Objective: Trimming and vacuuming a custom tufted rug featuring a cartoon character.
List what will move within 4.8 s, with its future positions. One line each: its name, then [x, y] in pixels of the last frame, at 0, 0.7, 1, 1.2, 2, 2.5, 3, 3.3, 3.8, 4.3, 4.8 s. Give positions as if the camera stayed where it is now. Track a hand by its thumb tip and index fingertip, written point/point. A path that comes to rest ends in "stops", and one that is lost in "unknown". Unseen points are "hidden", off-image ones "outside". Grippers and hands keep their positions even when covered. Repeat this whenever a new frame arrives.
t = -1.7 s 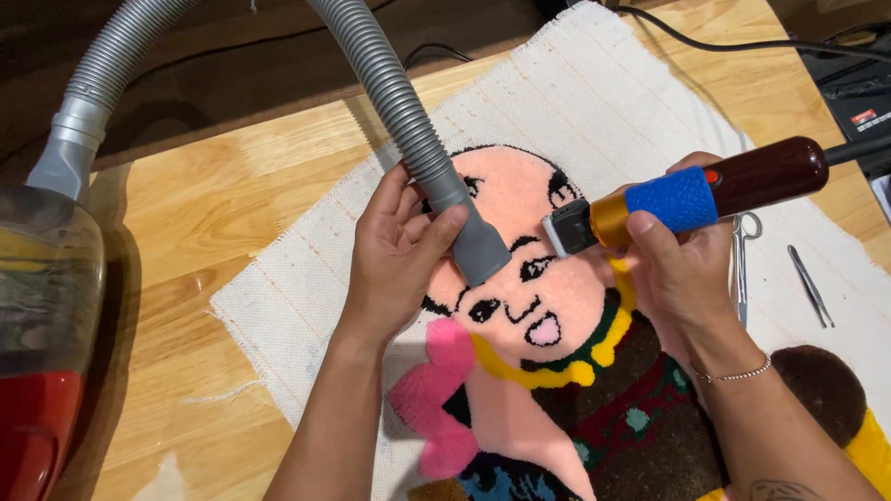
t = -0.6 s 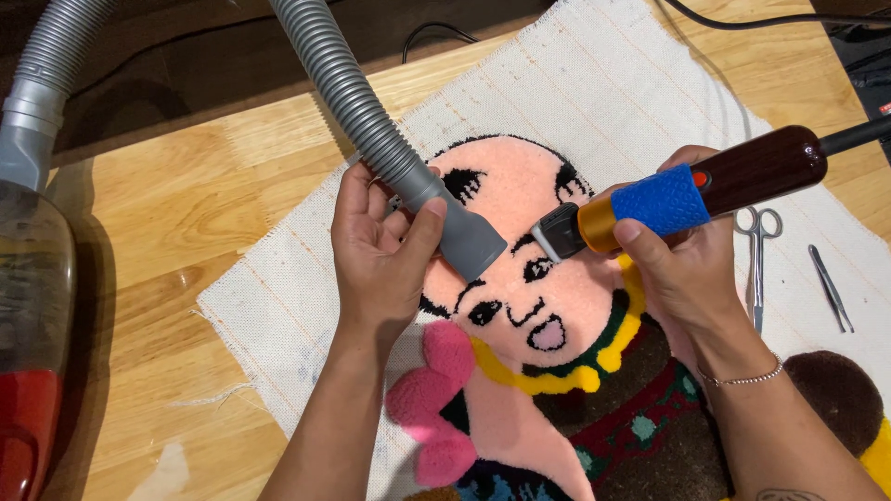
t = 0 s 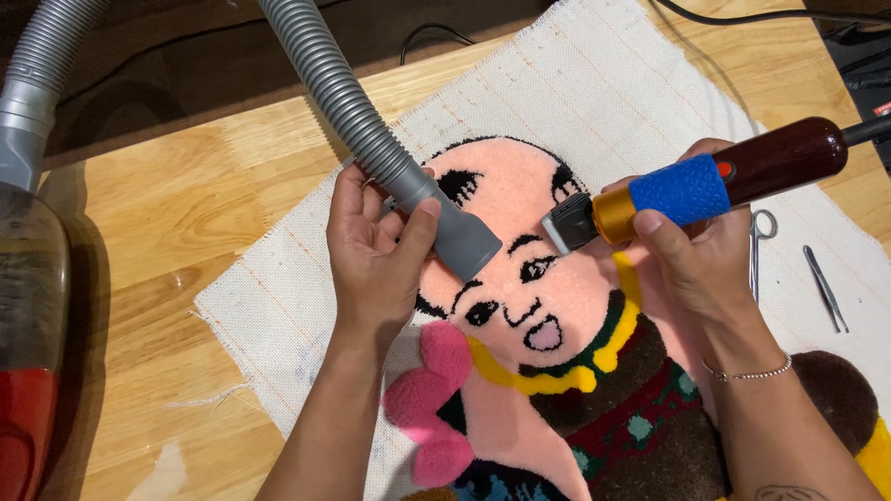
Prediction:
gray vacuum hose with nozzle: [352, 111] [348, 112] [346, 112] [345, 112] [411, 111] [392, 112] stops
electric rug trimmer with blue grip: [699, 186] [671, 194] [667, 195] [663, 196] [705, 176] [660, 190] [662, 188] [657, 191] [661, 186] [647, 192] [646, 192]
left hand: [430, 202]/[395, 156] [425, 202]/[385, 153] [424, 201]/[383, 152] [422, 200]/[385, 155] [499, 228]/[463, 171] [458, 210]/[420, 151] [452, 206]/[409, 148] stops
right hand: [637, 213]/[676, 174] [611, 229]/[645, 183] [610, 231]/[641, 192] [610, 232]/[641, 193] [642, 199]/[671, 180] [604, 226]/[635, 188] [606, 222]/[638, 178] [601, 221]/[633, 192] [601, 211]/[630, 191] [594, 219]/[621, 193] [591, 220]/[617, 195]

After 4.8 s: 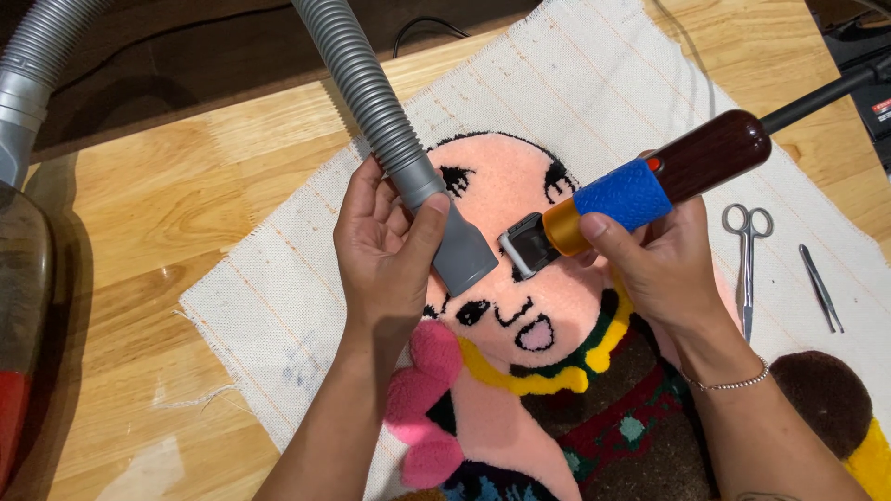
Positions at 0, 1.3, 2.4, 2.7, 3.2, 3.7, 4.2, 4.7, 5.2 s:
gray vacuum hose with nozzle: [379, 109] [385, 109] [388, 109] [389, 110] [391, 111] [397, 111] [393, 112] [375, 112] [448, 97]
electric rug trimmer with blue grip: [640, 191] [661, 189] [638, 198] [644, 192] [631, 195] [655, 186] [696, 162] [706, 158] [707, 153]
left hand: [443, 199]/[400, 143] [467, 203]/[411, 138] [470, 202]/[410, 135] [468, 202]/[412, 135] [469, 201]/[413, 137] [478, 208]/[424, 141] [520, 249]/[461, 182] [502, 236]/[433, 168] [527, 246]/[473, 158]
right hand: [586, 219]/[612, 194] [600, 203]/[652, 168] [582, 220]/[628, 176] [588, 220]/[633, 172] [574, 229]/[618, 174] [609, 212]/[643, 164] [672, 166]/[675, 158] [700, 155]/[690, 148] [708, 153]/[674, 179]

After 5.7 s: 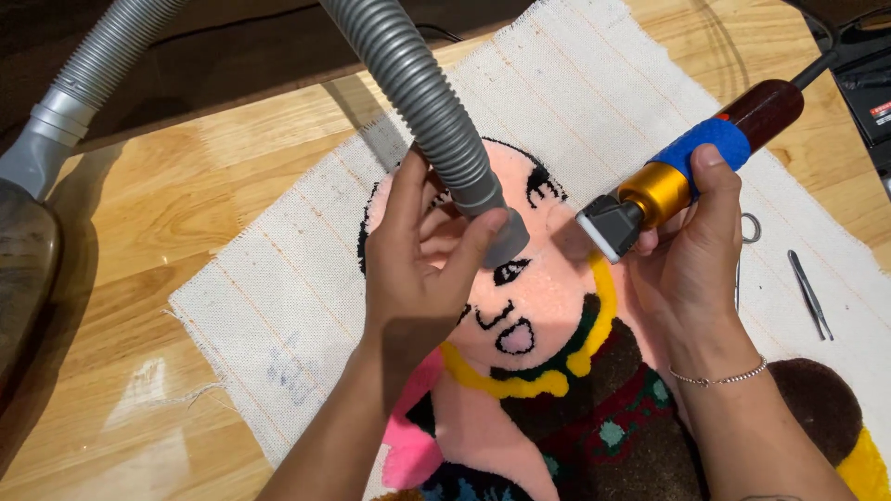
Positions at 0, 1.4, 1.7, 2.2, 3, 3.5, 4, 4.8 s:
gray vacuum hose with nozzle: [422, 92] [388, 89] stops
electric rug trimmer with blue grip: [709, 150] [673, 206] [682, 208] [669, 211] [670, 208] [661, 206] [667, 207] [671, 203]
left hand: [498, 214]/[441, 122] [473, 201]/[400, 127] [473, 198]/[428, 135] [470, 193]/[419, 132] stops
right hand: [712, 148]/[668, 180] [616, 203]/[660, 195] [614, 221]/[655, 200] [602, 224]/[655, 196] [611, 217]/[655, 205] [604, 212]/[646, 198] [610, 211]/[653, 200] [615, 205]/[643, 206]

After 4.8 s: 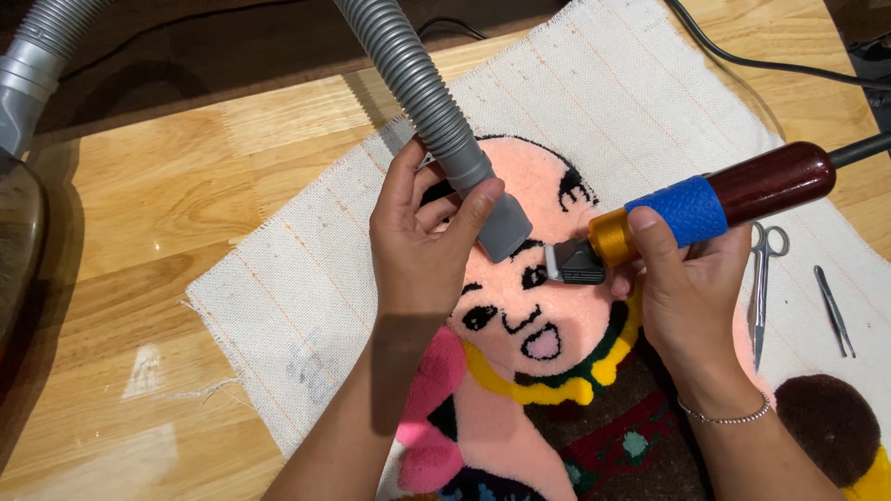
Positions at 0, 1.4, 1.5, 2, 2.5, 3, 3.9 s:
electric rug trimmer with blue grip: [695, 209] [683, 201] [681, 201] [688, 202] [676, 204] [679, 199] [663, 190]
right hand: [638, 208]/[664, 211] [628, 205]/[661, 195] [626, 205]/[658, 196] [631, 211]/[666, 198] [622, 214]/[655, 200] [626, 208]/[661, 193] [611, 204]/[643, 187]

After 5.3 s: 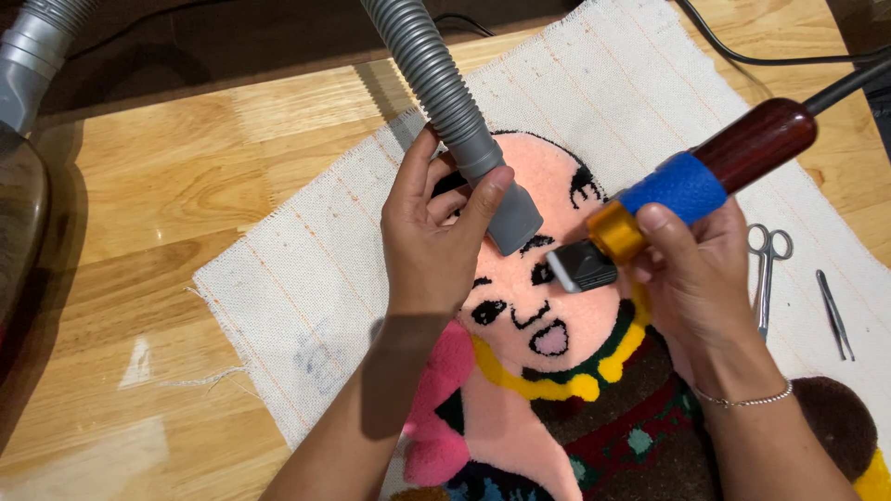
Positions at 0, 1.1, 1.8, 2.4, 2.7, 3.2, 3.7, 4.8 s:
gray vacuum hose with nozzle: [434, 81] [439, 74] [437, 74] [437, 75] [436, 75] [437, 76] [436, 75] [395, 74]
electric rug trimmer with blue grip: [689, 185] [655, 166] [648, 163] [640, 162] [643, 161] [636, 163] [638, 163] [690, 162]
left hand: [506, 174]/[456, 112] [507, 169]/[459, 110] [502, 170]/[458, 114] [504, 172]/[457, 110] [502, 170]/[459, 111] [504, 170]/[456, 111] [502, 169]/[457, 109] [450, 180]/[432, 123]
right hand: [641, 207]/[654, 196] [612, 187]/[631, 162] [606, 183]/[620, 158] [606, 178]/[609, 157] [607, 179]/[613, 153] [598, 185]/[602, 157] [601, 187]/[608, 155] [631, 191]/[641, 171]

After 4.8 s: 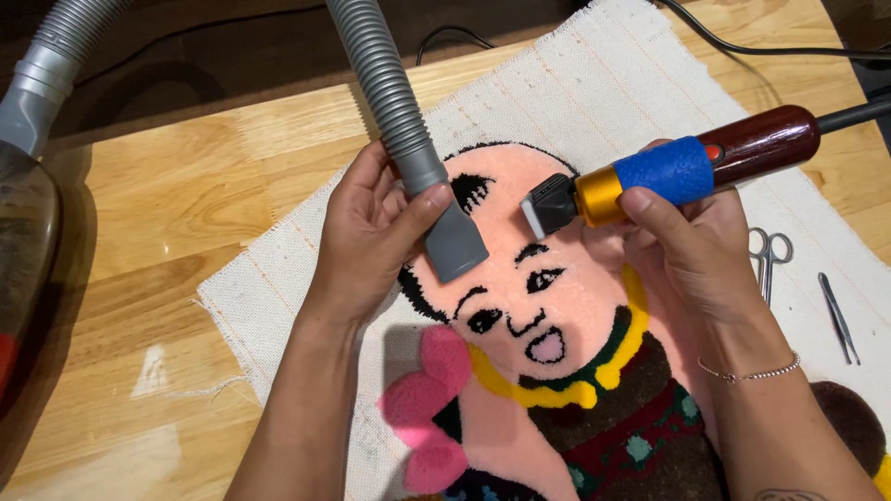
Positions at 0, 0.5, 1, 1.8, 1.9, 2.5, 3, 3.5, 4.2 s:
gray vacuum hose with nozzle: [387, 90] [338, 108] [298, 114] [287, 111] stops
electric rug trimmer with blue grip: [681, 168] [664, 186] [656, 191] [656, 184] [661, 179] [644, 176] [630, 177] [629, 165] [623, 166]
left hand: [443, 191]/[426, 136] [432, 205]/[403, 164] [406, 207]/[393, 191] [402, 209]/[391, 197] stops
right hand: [622, 198]/[634, 177] [601, 216]/[624, 182] [594, 224]/[613, 189] [591, 222]/[623, 170] [595, 216]/[628, 169] [594, 224]/[606, 177] [584, 232]/[594, 182] [591, 214]/[593, 165] [588, 222]/[591, 168]

